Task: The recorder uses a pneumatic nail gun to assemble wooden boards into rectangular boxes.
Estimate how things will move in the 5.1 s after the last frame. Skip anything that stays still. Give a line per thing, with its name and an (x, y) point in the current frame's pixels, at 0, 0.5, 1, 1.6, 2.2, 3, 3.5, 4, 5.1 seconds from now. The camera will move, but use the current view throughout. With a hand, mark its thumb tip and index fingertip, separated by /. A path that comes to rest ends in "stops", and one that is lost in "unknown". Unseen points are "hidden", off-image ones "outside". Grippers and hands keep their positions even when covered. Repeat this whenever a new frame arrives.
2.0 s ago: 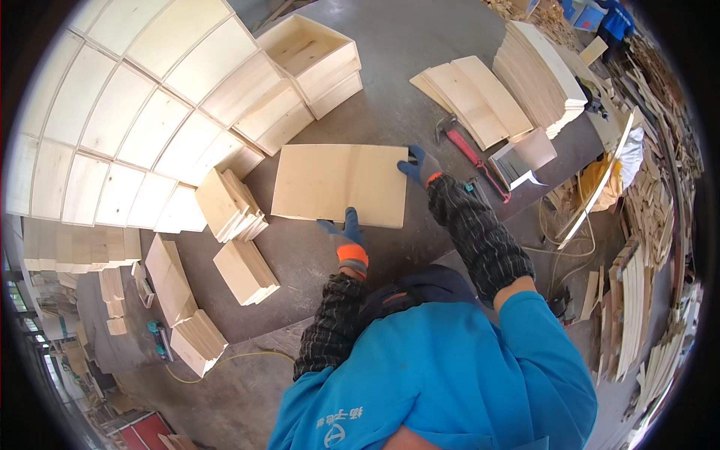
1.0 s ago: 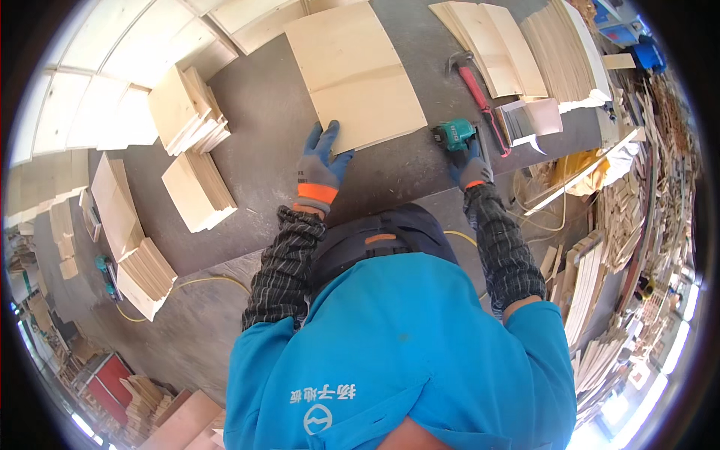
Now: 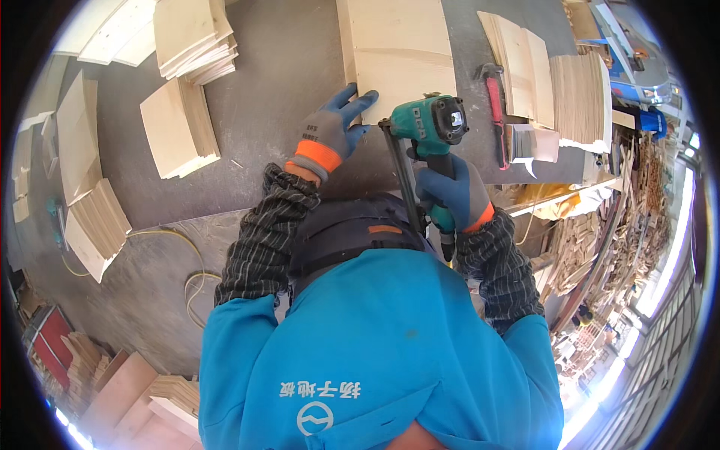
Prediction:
teal pneumatic nail gun: (428, 144) (422, 141) (427, 143) (446, 147) (453, 147) (453, 147) (447, 145) (467, 148) (470, 149)
right hand: (426, 174)/(415, 158) (421, 172)/(413, 156) (423, 173)/(412, 157) (441, 169)/(433, 158) (450, 171)/(438, 157) (451, 172)/(438, 158) (446, 170)/(433, 157) (465, 167)/(452, 158) (467, 166)/(455, 158)

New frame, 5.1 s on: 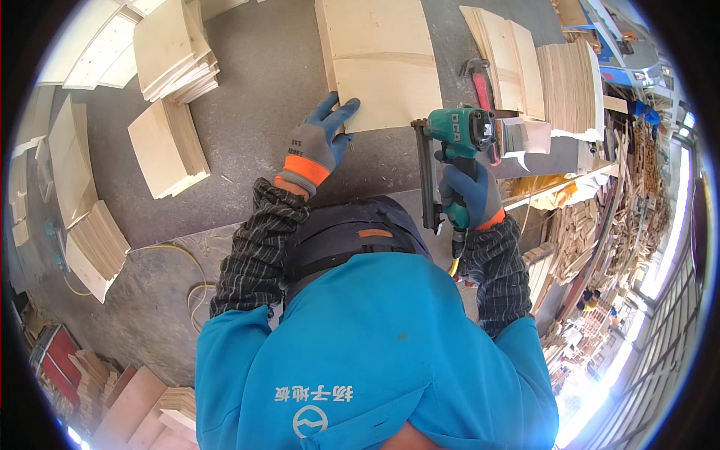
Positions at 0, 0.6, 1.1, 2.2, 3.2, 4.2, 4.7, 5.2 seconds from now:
open plywood box: (378, 61) (381, 61) (380, 61) (385, 51) (356, 83) hidden hidden outside
teal pneumatic nail gun: (456, 150) (475, 148) (474, 148) (467, 138) stops
left hand: (350, 133)/(357, 103) (349, 132)/(356, 104) (349, 131)/(357, 101) (350, 112)/(341, 92) (374, 179)/(388, 148) (332, 138)/(313, 89) (330, 142)/(313, 93) (336, 137)/(314, 85)
right hand: (453, 167)/(441, 159) (473, 165)/(461, 155) (469, 164)/(459, 155) (454, 126)/(469, 116) (388, 193)/(391, 156) outside outside outside

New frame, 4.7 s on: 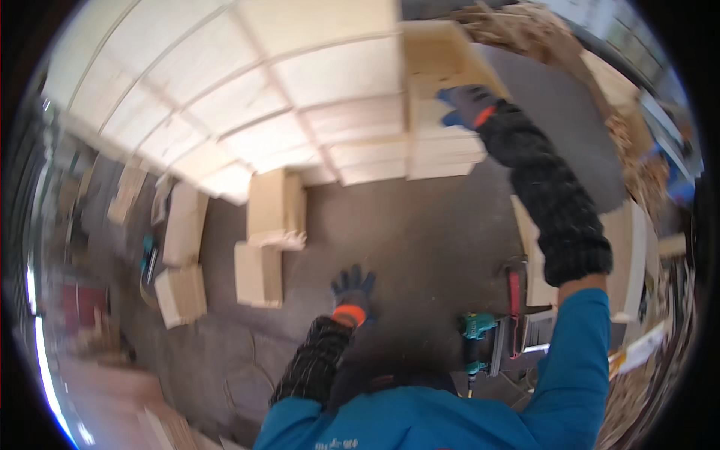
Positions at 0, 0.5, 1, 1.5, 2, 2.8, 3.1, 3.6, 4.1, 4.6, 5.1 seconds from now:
open plywood box: (441, 77) (440, 110) stops
wide thin plywood panel: (183, 223) (183, 223) (183, 223) (183, 223) (182, 219) (204, 254) (210, 293) (235, 297) (228, 301) stops
long wooden board: (560, 257) (560, 257) (560, 257) (560, 257) (560, 257) (560, 257) (560, 257) (560, 257) (554, 253) (454, 298) (428, 318)
short wooden board: (251, 273) (251, 273) (251, 273) (251, 273) (251, 273) (251, 273) (251, 273) (251, 273) (251, 273) (250, 269) (264, 297)
left hand: (374, 314)/(371, 273) (376, 314)/(371, 268) (262, 300)/(241, 292) (232, 265)/(217, 263) (195, 240)/(207, 237) (228, 302)/(224, 299) (240, 334)/(236, 332) (257, 334)/(259, 330) (258, 306)/(229, 300) (270, 285)/(237, 270) (276, 321)/(277, 300)
right hand: (444, 120)/(438, 95) (461, 127)/(467, 98) (374, 318)/(380, 297) (315, 311)/(323, 292) (393, 342)/(410, 329) (510, 324)/(520, 316) (533, 298)/(553, 289) (537, 288)/(558, 279) (565, 283)/(568, 282) (515, 325)/(505, 320) (483, 343)/(477, 324)

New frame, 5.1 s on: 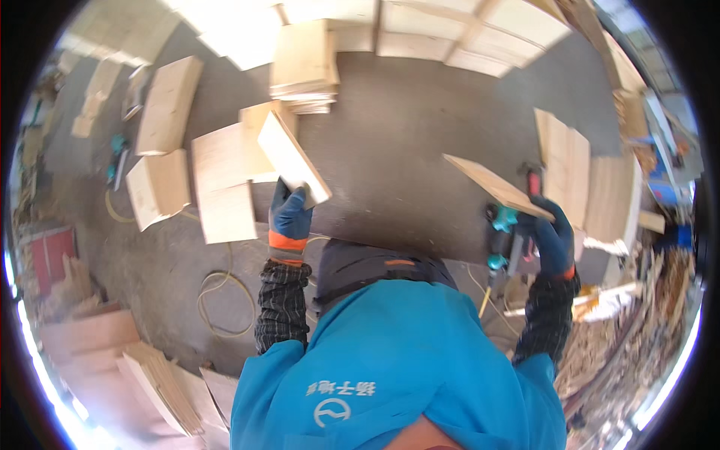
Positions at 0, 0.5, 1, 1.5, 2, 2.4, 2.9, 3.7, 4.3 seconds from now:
long wooden board: (497, 187) (491, 162) (351, 104) (308, 121) (328, 117) (321, 115) (323, 118) (330, 116) (331, 117)
short wooden board: (292, 157) (343, 196) (320, 205) (302, 170) (307, 205) (357, 182) stops
left hand: (305, 189)/(301, 167) (336, 217)/(344, 197) (316, 229)/(341, 196) (298, 192)/(316, 168) (313, 222)/(312, 199) (351, 193)/(347, 185) (356, 187)/(348, 173) (340, 189)/(331, 171) (337, 191)/(329, 174)
right hand: (547, 220)/(537, 203) (538, 228)/(539, 210) (388, 180)/(380, 151) (352, 194)/(352, 155) (390, 142)/(387, 139) (375, 153)/(379, 141) (379, 170)/(382, 144) (385, 173)/(377, 152) (387, 175)/(377, 156)

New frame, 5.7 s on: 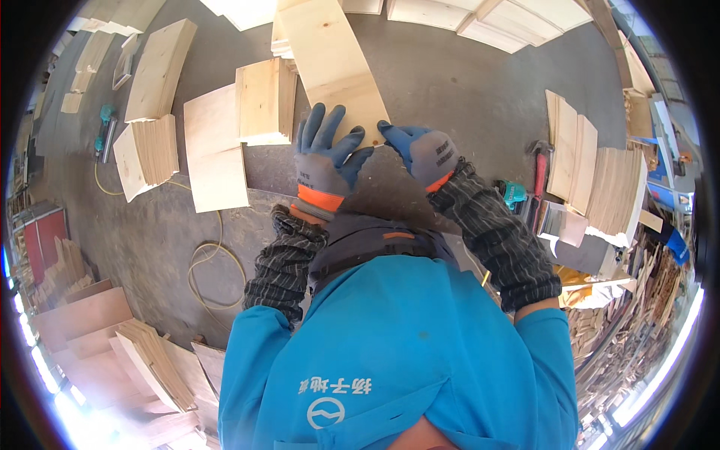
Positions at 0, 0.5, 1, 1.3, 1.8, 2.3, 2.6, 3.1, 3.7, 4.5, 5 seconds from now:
teal pneumatic nail gun: (515, 200) (509, 200) (512, 202) (513, 189) (437, 150) (425, 147) (427, 147) (423, 144) (454, 163) (377, 155) (369, 156)
left hand: (368, 151)/(362, 130) (369, 152)/(363, 134) (370, 150)/(363, 134) (369, 149)/(363, 131) (373, 148)/(365, 132) (374, 147)/(365, 132) (374, 147)/(365, 133) (374, 147)/(365, 131) (343, 165)/(329, 138) (345, 158)/(338, 141) (346, 159)/(339, 142)
right hand: (403, 145)/(386, 122) (500, 188)/(522, 177) (500, 216)/(517, 212) (507, 209)/(504, 208) (446, 195)/(447, 190) (436, 187)/(435, 179) (437, 187)/(436, 179) (430, 183)/(431, 176) (462, 200)/(454, 189) (393, 201)/(398, 193) (385, 200)/(390, 193)

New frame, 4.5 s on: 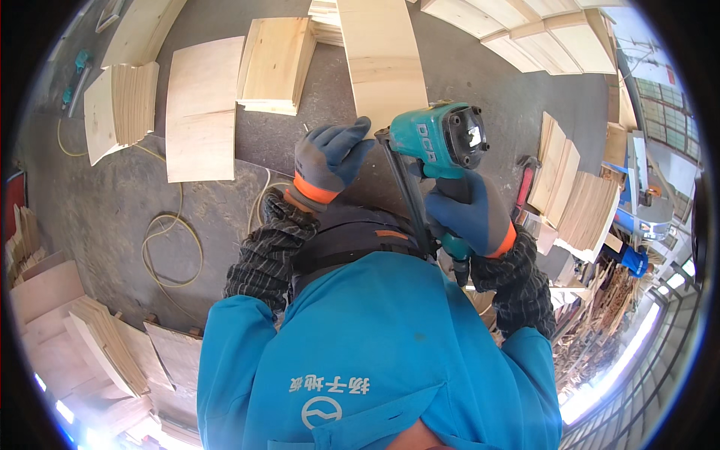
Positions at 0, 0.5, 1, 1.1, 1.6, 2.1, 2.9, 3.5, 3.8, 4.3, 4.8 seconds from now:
teal pneumatic nail gun: (435, 155) (427, 154) (429, 152) (430, 154) (449, 157) (450, 156) (469, 156) (470, 157) (505, 174) (487, 200) (497, 203)
long wooden board: (384, 58) (382, 58) (382, 57) (383, 56) (382, 57) (381, 57) (382, 59) (382, 59) (382, 57) (375, 50) (489, 144)
left hand: (368, 144)/(368, 125) (369, 145)/(367, 126) (369, 145)/(368, 125) (370, 145)/(368, 124) (369, 144)/(367, 125) (370, 144)/(367, 125) (369, 144)/(366, 126) (369, 144)/(366, 126) (367, 148)/(364, 125) (360, 67)/(344, 58) (452, 122)/(455, 112)
right hand: (431, 201)/(430, 193) (424, 200)/(420, 190) (424, 198)/(422, 191) (424, 198)/(422, 190) (442, 198)/(439, 187) (443, 196)/(440, 188) (467, 197)/(452, 174) (467, 196)/(453, 175) (488, 201)/(484, 192) (487, 208)/(502, 194) (520, 203)/(520, 188)

